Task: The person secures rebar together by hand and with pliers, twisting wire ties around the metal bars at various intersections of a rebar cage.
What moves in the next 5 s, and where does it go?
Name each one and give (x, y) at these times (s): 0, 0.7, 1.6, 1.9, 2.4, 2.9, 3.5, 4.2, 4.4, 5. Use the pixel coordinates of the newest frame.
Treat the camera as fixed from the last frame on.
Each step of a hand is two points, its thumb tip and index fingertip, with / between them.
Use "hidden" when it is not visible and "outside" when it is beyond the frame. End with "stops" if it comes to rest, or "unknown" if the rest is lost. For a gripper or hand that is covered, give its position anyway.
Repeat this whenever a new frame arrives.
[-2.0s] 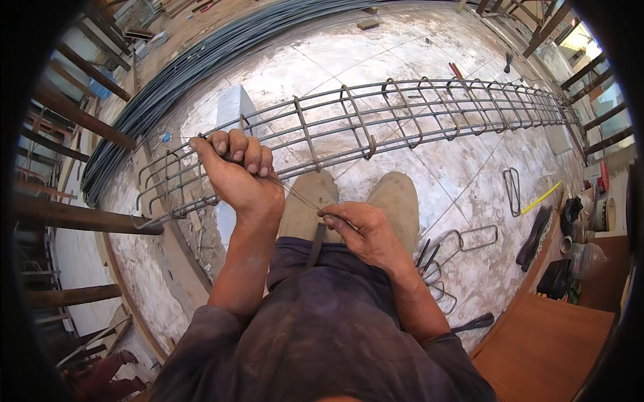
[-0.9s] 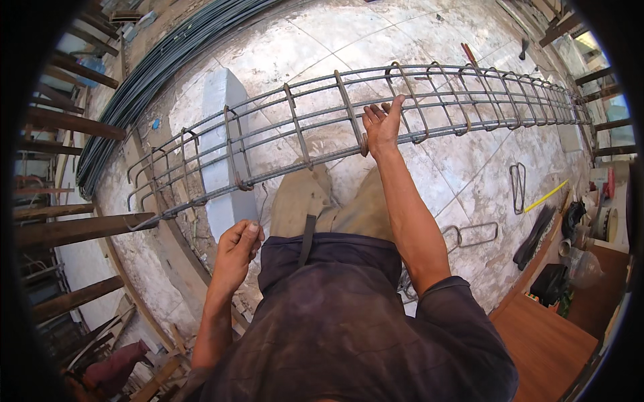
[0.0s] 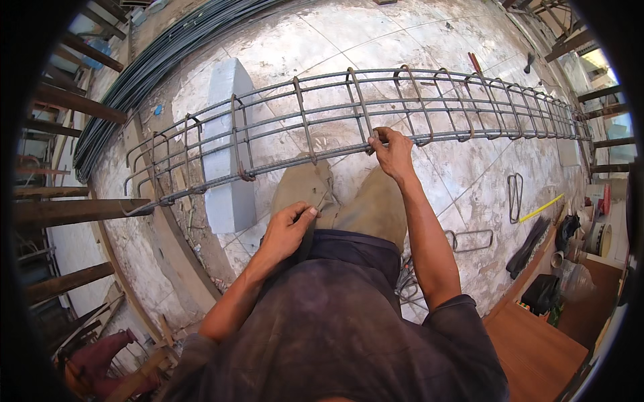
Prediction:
thin tie wire: (322, 201) (351, 165) (369, 146) (373, 144) (376, 150) (381, 152) (375, 150) (378, 145) (381, 143) (375, 151)
left hand: (314, 211)/(316, 216) (348, 174)/(356, 172) (372, 155)/(367, 144) (379, 150)/(373, 145) (376, 153)/(368, 156) (378, 153)/(369, 156) (375, 146)/(371, 153) (378, 148)/(371, 155) (377, 147)/(371, 154) (372, 154)/(370, 154)
right hand: (372, 140)/(376, 134) (377, 136)/(376, 134) (369, 121)/(373, 123) (377, 124)/(378, 127) (393, 147)/(391, 148) (400, 151)/(395, 154) (376, 139)/(376, 147) (399, 129)/(402, 122) (389, 136)/(390, 136) (380, 152)/(381, 152)

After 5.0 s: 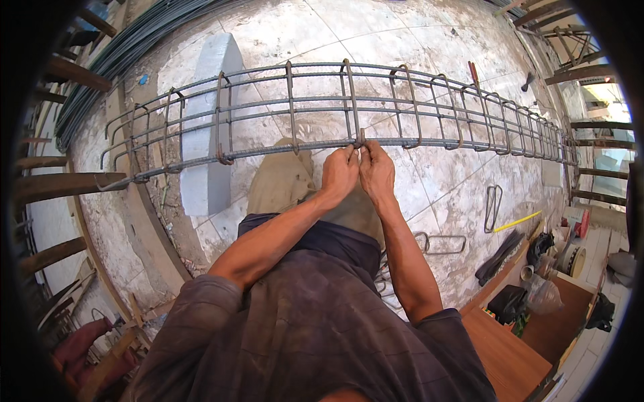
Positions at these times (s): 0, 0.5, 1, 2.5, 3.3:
black pliers with orange bands: (391, 251) (391, 251) (391, 251) (402, 256) (382, 181)
thin tie wire: (359, 146) (363, 153) (353, 161) (348, 153) (362, 156)
left hand: (356, 148)/(354, 148) (377, 175)/(375, 173) (344, 147)/(357, 159) (362, 156)/(354, 148) (367, 171)/(359, 157)
right hand: (365, 148)/(365, 147) (362, 150)/(368, 154) (371, 142)/(367, 148) (399, 270)/(406, 264) (386, 207)/(389, 188)

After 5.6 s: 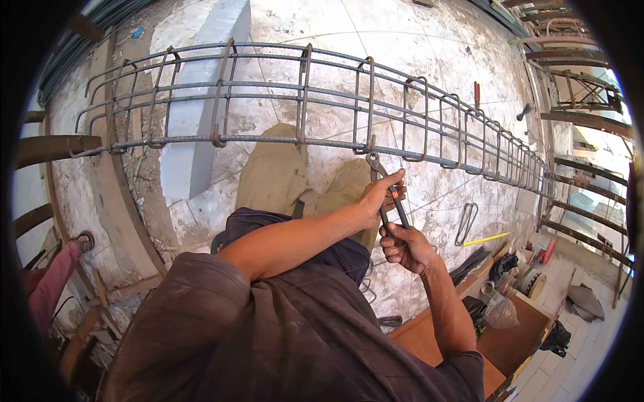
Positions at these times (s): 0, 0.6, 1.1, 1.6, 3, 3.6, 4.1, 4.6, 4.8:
black pliers with orange bands: (387, 194) (414, 153) (386, 192) (379, 191) (376, 192) (394, 189) (412, 160) (382, 193) (382, 194)
left hand: (401, 167)/(395, 184) (405, 139)/(405, 144) (344, 157)/(343, 153) (355, 147)/(360, 144) (354, 148)/(357, 145) (392, 151)/(388, 172) (399, 141)/(398, 149) (393, 164)/(397, 178) (398, 169)/(381, 184)
right hand: (393, 221)/(390, 233) (450, 163)/(450, 152) (380, 221)/(384, 227) (373, 219)/(376, 223) (368, 220)/(369, 225) (403, 232)/(419, 214) (443, 169)/(444, 162) (379, 224)/(375, 227) (380, 224)/(374, 229)

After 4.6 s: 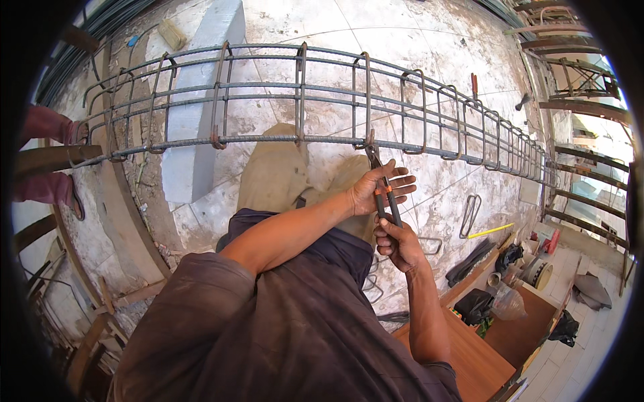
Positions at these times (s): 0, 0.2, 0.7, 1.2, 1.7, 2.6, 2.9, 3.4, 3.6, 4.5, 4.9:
black pliers with orange bands: (384, 188) (385, 189) (394, 184) (386, 184) (384, 186) (424, 214) (416, 213) (419, 220) (429, 217) (466, 196) (457, 200)
thin tie wire: hidden hidden hidden hidden hidden hidden hidden hidden (396, 264) (450, 214) (424, 219)
left hand: (394, 158)/(398, 172) (399, 163)/(383, 179) (405, 159)/(403, 172) (398, 157)/(389, 177) (398, 160)/(390, 178) (423, 191)/(429, 198) (425, 192)/(427, 194) (425, 192)/(427, 195) (432, 185)/(432, 189) (469, 156)/(467, 166) (466, 166)/(458, 169)
right hand: (383, 219)/(379, 222) (383, 219)/(378, 224) (404, 221)/(419, 205) (387, 218)/(398, 221) (386, 220)/(390, 227) (412, 233)/(398, 244) (409, 236)/(370, 230) (413, 255)/(372, 255) (418, 246)/(386, 235) (438, 226)/(424, 231) (424, 227)/(445, 219)

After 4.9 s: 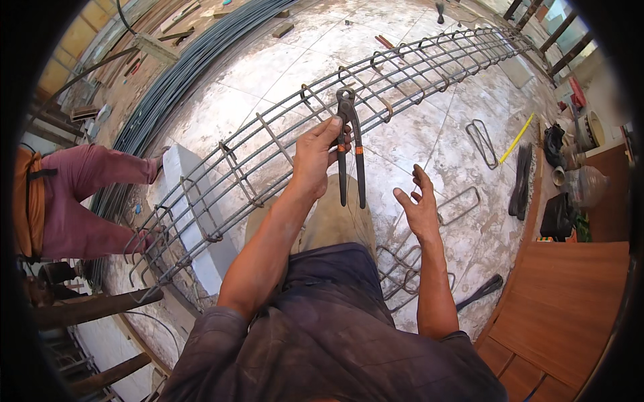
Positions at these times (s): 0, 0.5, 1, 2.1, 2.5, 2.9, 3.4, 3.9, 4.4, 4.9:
black pliers with orange bands: (350, 147) (396, 151) (451, 204) (397, 231) stops
thin tie wire: (352, 186) (345, 120) (224, 97) (331, 155) (304, 146) (240, 153) (235, 153) (253, 138) (269, 124) (264, 116)
left hand: (339, 117)/(350, 124) (341, 128)/(344, 127) (200, 95)/(212, 90) (317, 165)/(326, 160) (289, 173)/(292, 158) (236, 177)/(236, 169) (231, 171)/(233, 171) (254, 142)/(254, 145) (266, 131)/(268, 130) (266, 122)/(272, 128)
right hand: (396, 190)/(417, 167) (397, 144)/(398, 141) (456, 203)/(452, 204) (351, 125)/(342, 127) (318, 110)/(315, 114) (268, 121)/(269, 120) (266, 116)/(265, 116) (253, 128)/(265, 126) (263, 115)/(263, 116) (256, 102)/(259, 104)

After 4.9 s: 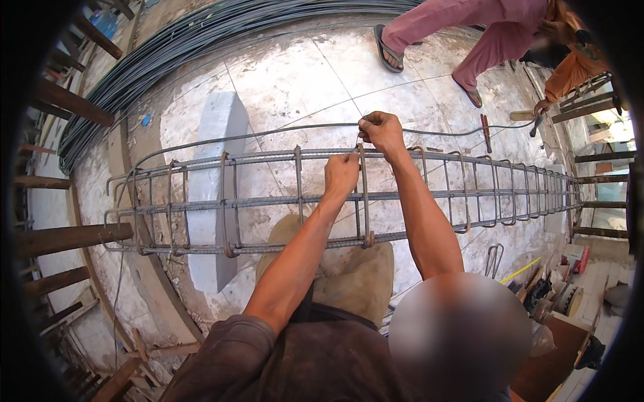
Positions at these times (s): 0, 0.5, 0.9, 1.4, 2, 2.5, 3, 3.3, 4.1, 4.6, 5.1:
thin tie wire: (358, 144) (362, 152) (364, 151) (365, 148) (365, 146) (358, 138) (362, 116) (362, 119) (355, 123) (362, 132) (369, 129)
left hand: (358, 155)/(357, 161) (361, 149)/(352, 158) (362, 146)/(344, 161) (363, 148)/(346, 162) (364, 148)/(351, 160) (356, 150)/(348, 148) (353, 101)/(360, 95) (363, 143)/(359, 129) (356, 137)/(354, 139) (355, 145)/(347, 137) (304, 185)/(301, 169)
right hand: (360, 121)/(361, 124) (373, 158)/(372, 153) (382, 180)/(374, 168) (360, 158)/(362, 150) (373, 147)/(363, 143) (362, 141)/(359, 128) (348, 135)/(355, 138) (357, 130)/(359, 137) (352, 135)/(360, 138) (449, 244)/(446, 244) (381, 319)/(393, 305)

